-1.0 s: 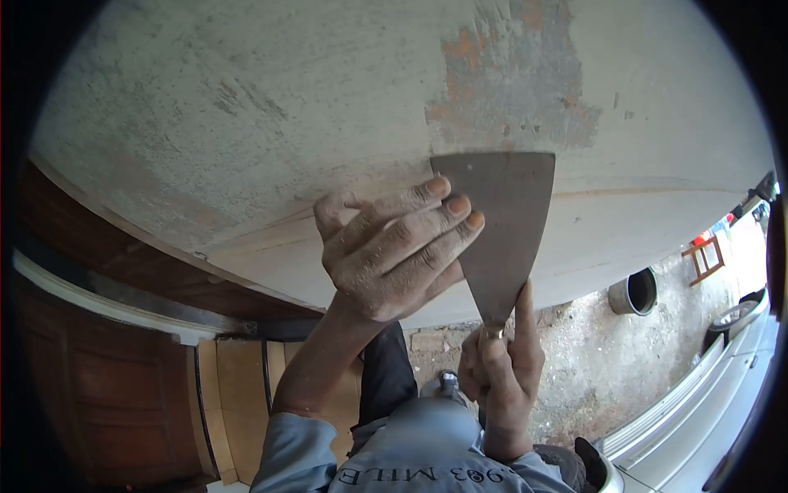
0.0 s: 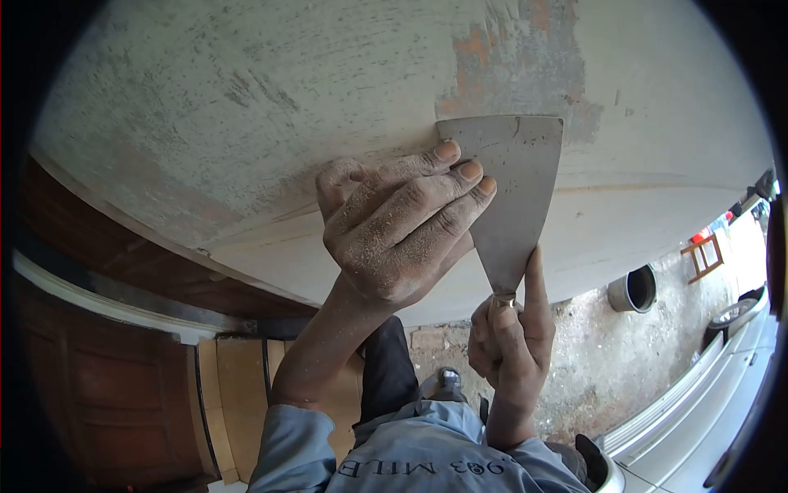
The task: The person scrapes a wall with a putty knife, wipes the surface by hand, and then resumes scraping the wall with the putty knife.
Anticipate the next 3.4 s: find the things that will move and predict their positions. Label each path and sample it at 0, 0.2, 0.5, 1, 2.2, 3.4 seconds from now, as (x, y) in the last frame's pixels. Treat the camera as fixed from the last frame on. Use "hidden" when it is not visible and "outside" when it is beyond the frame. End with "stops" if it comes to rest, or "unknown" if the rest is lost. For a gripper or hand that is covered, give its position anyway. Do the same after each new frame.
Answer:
metal putty knife: (508, 194) (508, 207) (511, 204) (510, 212) stops

